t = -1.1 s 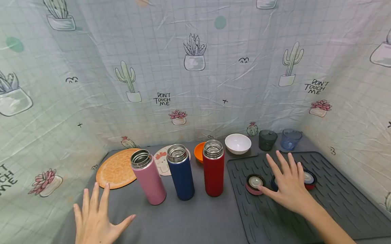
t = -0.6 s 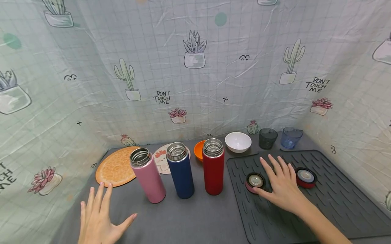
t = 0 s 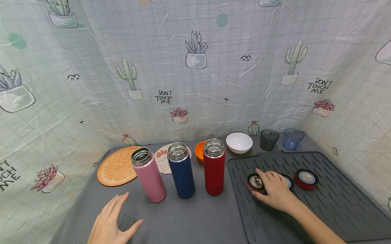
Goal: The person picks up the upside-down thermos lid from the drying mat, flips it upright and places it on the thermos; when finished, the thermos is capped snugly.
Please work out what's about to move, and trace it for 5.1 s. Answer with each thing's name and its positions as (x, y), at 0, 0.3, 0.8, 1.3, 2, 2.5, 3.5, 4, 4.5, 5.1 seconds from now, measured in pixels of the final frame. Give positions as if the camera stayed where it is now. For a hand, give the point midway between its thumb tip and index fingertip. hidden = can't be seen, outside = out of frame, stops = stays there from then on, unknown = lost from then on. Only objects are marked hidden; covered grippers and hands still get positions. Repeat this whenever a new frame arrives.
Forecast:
pink thermos lid: (255, 183) (255, 183) (255, 183) (249, 186) (226, 198) (205, 207) (194, 202) (197, 205) (200, 207) (188, 184)
left hand: (134, 209) (139, 213) (151, 218) (164, 216) (182, 213) (193, 204) (192, 203) (193, 208) (193, 214) (158, 182)
right hand: (253, 182) (252, 183) (251, 183) (244, 186) (221, 198) (201, 208) (198, 208) (197, 204) (195, 207) (183, 186)

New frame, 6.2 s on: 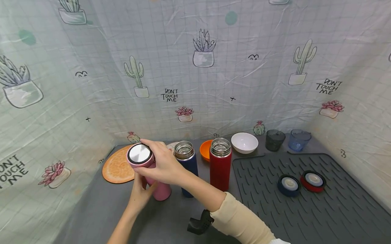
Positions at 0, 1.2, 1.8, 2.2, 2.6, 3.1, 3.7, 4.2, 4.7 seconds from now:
pink thermos lid: (141, 156) (146, 152) stops
right hand: (136, 155) (142, 148) stops

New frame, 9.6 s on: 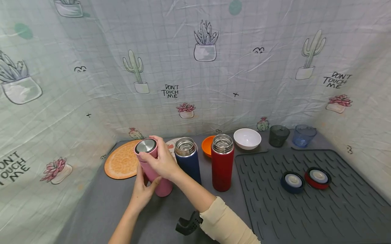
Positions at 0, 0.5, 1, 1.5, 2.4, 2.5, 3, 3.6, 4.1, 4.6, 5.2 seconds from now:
left hand: (152, 166) (152, 166) (152, 166) (153, 166) (153, 167) (152, 167) (153, 167) (152, 167) (150, 167) (144, 179) (166, 209)
right hand: (143, 146) (142, 146) (142, 145) (143, 146) (143, 146) (143, 146) (142, 148) (142, 147) (147, 145) (177, 175) (265, 175)

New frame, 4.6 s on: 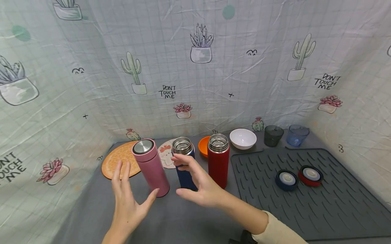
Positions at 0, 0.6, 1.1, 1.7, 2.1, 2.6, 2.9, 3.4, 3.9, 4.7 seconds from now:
navy blue thermos lid: (287, 180) (287, 180) (286, 179) (284, 177) (263, 174) (229, 190) (207, 201) (196, 206) (191, 199) (196, 200)
left hand: (142, 177) (163, 207) (170, 209) (170, 207) (175, 201) (192, 200) (197, 200) (196, 201) (192, 199) (193, 207)
right hand: (174, 172) (260, 173) (284, 178) (281, 176) (260, 174) (223, 191) (202, 202) (191, 208) (193, 200) (191, 200)

